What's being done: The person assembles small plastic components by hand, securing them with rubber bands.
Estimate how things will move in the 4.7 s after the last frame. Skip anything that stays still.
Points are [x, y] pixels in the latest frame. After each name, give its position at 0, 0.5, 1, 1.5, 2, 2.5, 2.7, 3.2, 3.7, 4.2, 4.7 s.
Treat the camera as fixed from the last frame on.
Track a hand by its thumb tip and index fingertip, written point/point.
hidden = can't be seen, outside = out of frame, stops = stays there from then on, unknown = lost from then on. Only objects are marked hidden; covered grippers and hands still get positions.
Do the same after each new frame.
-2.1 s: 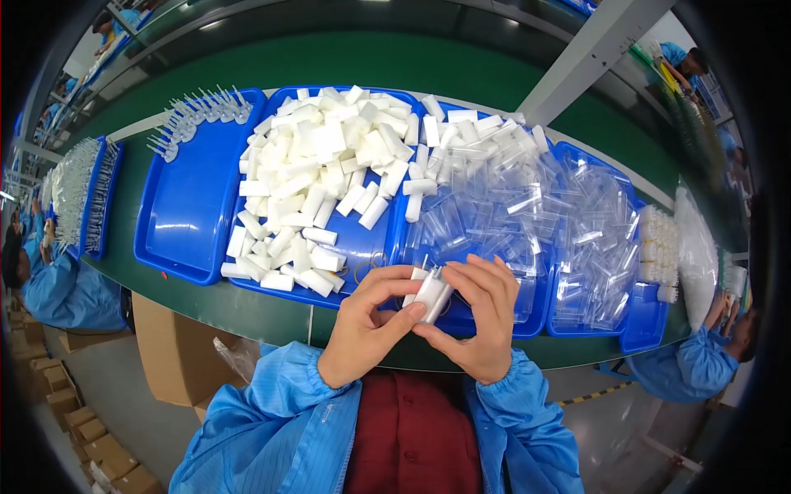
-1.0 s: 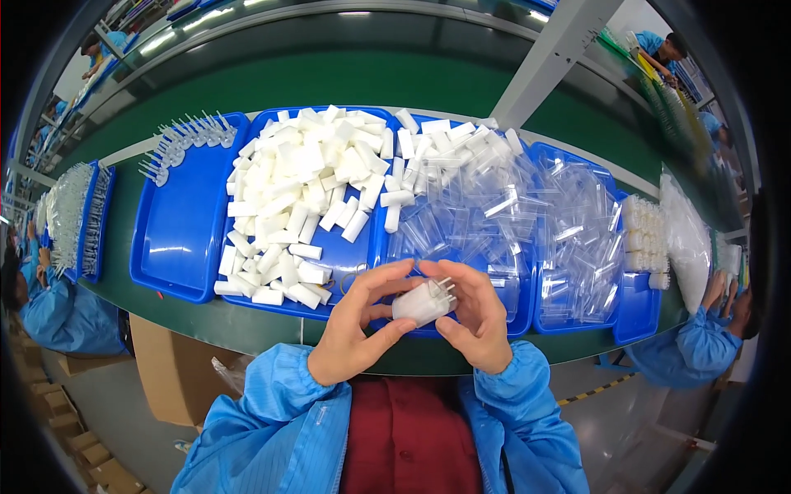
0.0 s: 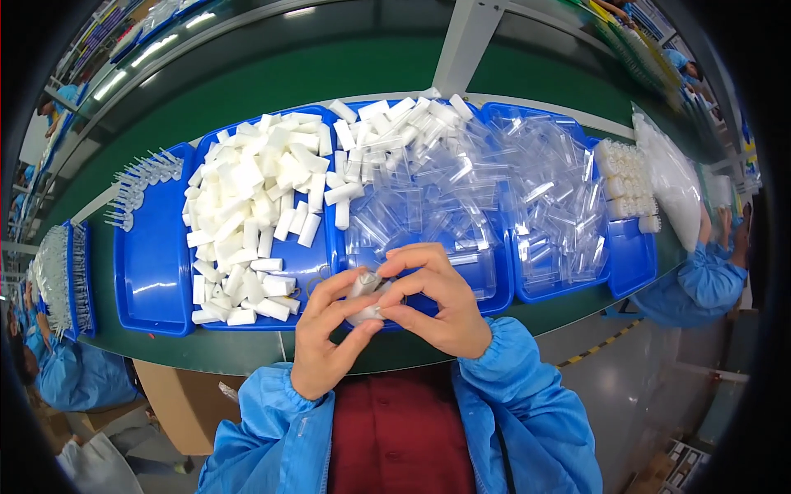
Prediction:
white cylindrical plastic assembly with pins: [368, 299] [353, 288] [356, 297] [350, 294] [377, 283] [351, 293] [362, 294] [359, 289] [353, 290] [355, 293] [361, 288]
clear plastic sleeve: hidden hidden [388, 277] [375, 278] [411, 260] [379, 282] [391, 287] [380, 280] [384, 277] stops
left hand: [377, 322]/[377, 295] [364, 308]/[359, 278] [369, 317]/[365, 290] [358, 311]/[355, 286] [379, 294]/[382, 275] [353, 304]/[352, 286] [366, 305]/[367, 287] [360, 302]/[360, 283] [359, 297]/[357, 284] [361, 304]/[357, 289] [368, 301]/[364, 286]
right hand: [388, 314]/[387, 301] [438, 286]/[445, 269] [393, 283]/[391, 239] [377, 286]/[378, 248] [413, 269]/[419, 234] [377, 285]/[381, 258] [388, 291]/[393, 261] [378, 288]/[378, 256] [380, 284]/[388, 250] [383, 288]/[397, 259] [389, 285]/[404, 254]

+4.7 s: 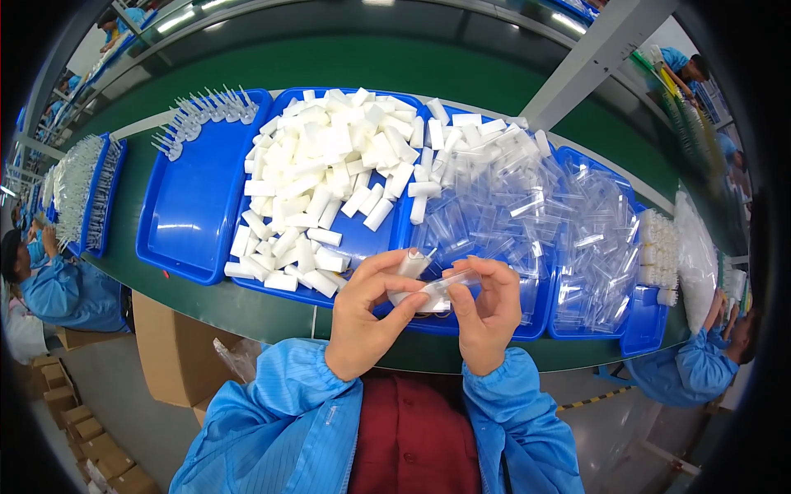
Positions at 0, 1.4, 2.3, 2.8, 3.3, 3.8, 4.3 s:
white cylindrical plastic assembly with pins: [419, 284] [426, 270] [430, 291] [424, 288] [433, 296] [426, 302] [416, 297]
clear plastic sleeve: [446, 285] [435, 273] hidden hidden hidden hidden hidden
left hand: [422, 298]/[423, 283] [423, 297]/[431, 261] [417, 293]/[424, 261] [429, 306]/[428, 259] [433, 318]/[435, 270] [436, 323]/[440, 279] [428, 318]/[429, 264]
right hand: [449, 288]/[471, 262] [422, 293]/[459, 229] [428, 318]/[439, 265] [428, 311]/[432, 266] [436, 319]/[455, 269] [429, 334]/[454, 275] [457, 286]/[462, 269]

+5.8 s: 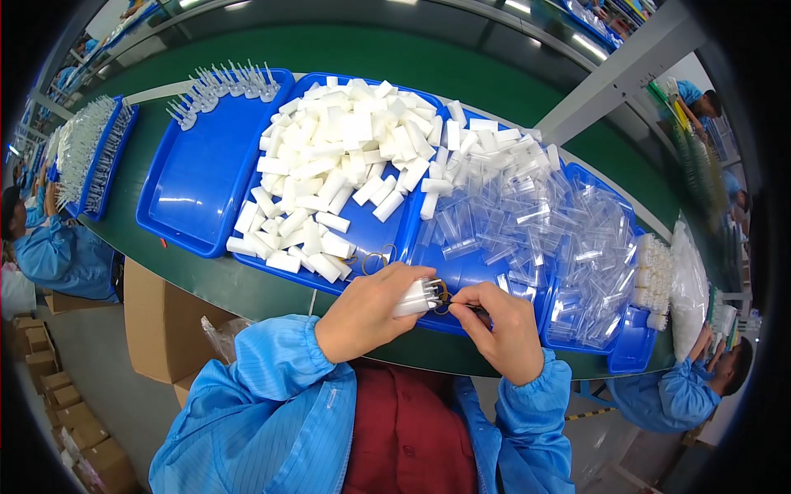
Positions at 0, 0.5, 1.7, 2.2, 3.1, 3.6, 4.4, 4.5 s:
white cylindrical plastic assembly with pins: [415, 298] [412, 291] [417, 304] [415, 280] [436, 306] [414, 295] [379, 262] [380, 264]
black tweezers: [462, 305] [482, 289] hidden [465, 280] stops
left hand: [418, 312]/[433, 272] [435, 315]/[439, 279] [432, 332]/[441, 306] [415, 268]/[432, 247] [434, 331]/[439, 268] [432, 325]/[440, 298] [412, 288]/[399, 264] [416, 290]/[403, 265]
right hand: [456, 308]/[463, 298] [474, 291]/[482, 279] [464, 309]/[471, 300] [447, 306]/[468, 262] [433, 330]/[445, 278] [423, 335]/[450, 276] [465, 290]/[472, 289] [468, 290]/[474, 289]

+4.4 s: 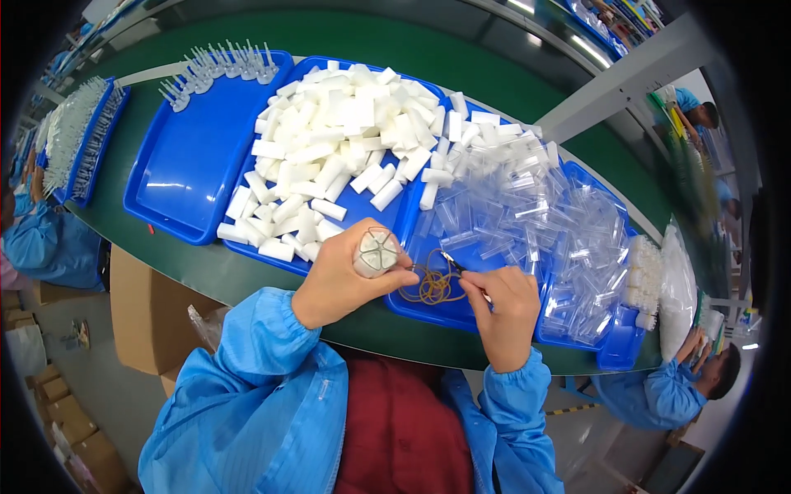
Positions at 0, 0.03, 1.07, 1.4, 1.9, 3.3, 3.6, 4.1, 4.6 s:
white cylindrical plastic assembly with pins: [377, 253] [378, 255] [435, 294] [412, 233] [457, 310] [442, 308] [446, 304] [448, 297] [451, 295]
yellow rubber band: hidden hidden hidden [420, 255] [472, 281] [442, 314] [445, 314] [449, 294] [452, 299]
left hand: [410, 280]/[397, 256] [414, 282]/[401, 256] [454, 314]/[447, 301] [444, 277]/[438, 253] [480, 346]/[490, 306] [419, 347]/[440, 261] [426, 356]/[440, 261] [435, 333]/[437, 272] [438, 332]/[454, 260]
right hand: [462, 283]/[469, 282] [466, 283]/[472, 283] [420, 340]/[445, 263] [457, 309]/[477, 272] [545, 246]/[545, 204] [446, 348]/[463, 273] [451, 348]/[475, 266] [435, 339]/[464, 271] [434, 318]/[470, 263]

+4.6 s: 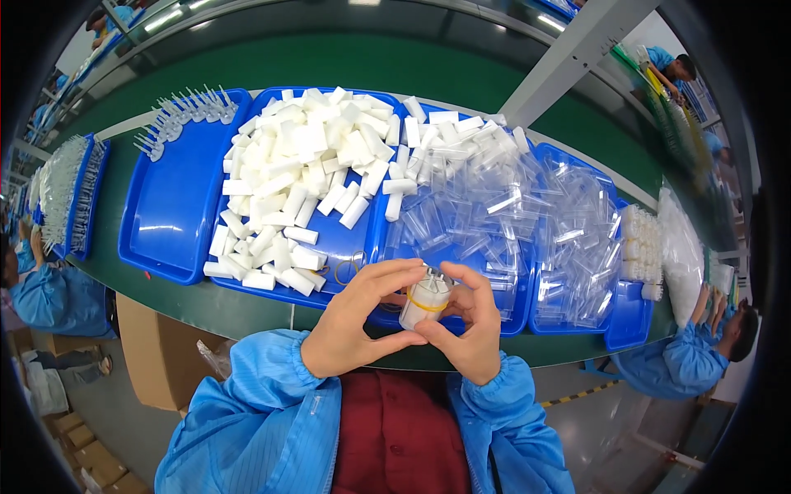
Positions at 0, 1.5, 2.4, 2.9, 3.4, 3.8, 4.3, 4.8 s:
white cylindrical plastic assembly with pins: [426, 301] [413, 308] [432, 302] [433, 296] [435, 303] [415, 306] [405, 304] [391, 276]
black tweezers: [424, 272] [424, 272] [424, 272] [424, 272] [424, 272] [438, 276] [444, 271] [458, 275]
yellow rubber band: [428, 305] [416, 306] [443, 298] [442, 294] [439, 302] [416, 306] [408, 303] [391, 286]
left hand: [419, 340]/[420, 268] [392, 280]/[428, 277] [407, 309]/[420, 280] [404, 323]/[411, 278] [414, 335]/[416, 284] [422, 330]/[416, 275] [415, 327]/[409, 274] [404, 300]/[389, 243]
right hand: [414, 327]/[443, 266] [409, 336]/[433, 287] [462, 286]/[453, 265] [467, 282]/[452, 263] [468, 291]/[455, 265] [456, 285]/[451, 269] [455, 282]/[458, 270] [458, 283]/[464, 271]

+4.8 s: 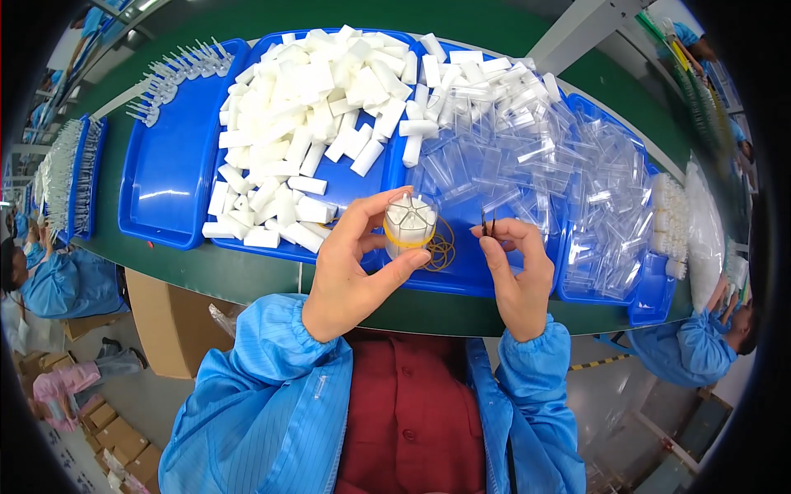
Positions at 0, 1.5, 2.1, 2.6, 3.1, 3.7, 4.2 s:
white cylindrical plastic assembly with pins: [409, 230] [425, 255] [426, 256] [429, 263] [428, 264] [427, 250] [447, 258]
black tweezers: [488, 230] [455, 256] [453, 257] [460, 260] [457, 257] hidden hidden
yellow rubber band: [409, 241] [424, 259] [425, 259] [429, 265] [428, 265] [428, 260] [451, 248]
left hand: [424, 257]/[407, 192] [433, 284]/[437, 219] [436, 285]/[438, 223] [440, 292]/[441, 226] [440, 295]/[439, 233] [436, 277]/[426, 216] [443, 306]/[433, 213]
right hand: [485, 240]/[491, 225] [473, 261]/[493, 252] [474, 257]/[491, 246] [478, 259]/[494, 248] [477, 264]/[492, 250] [475, 250]/[470, 225] [441, 296]/[465, 217]

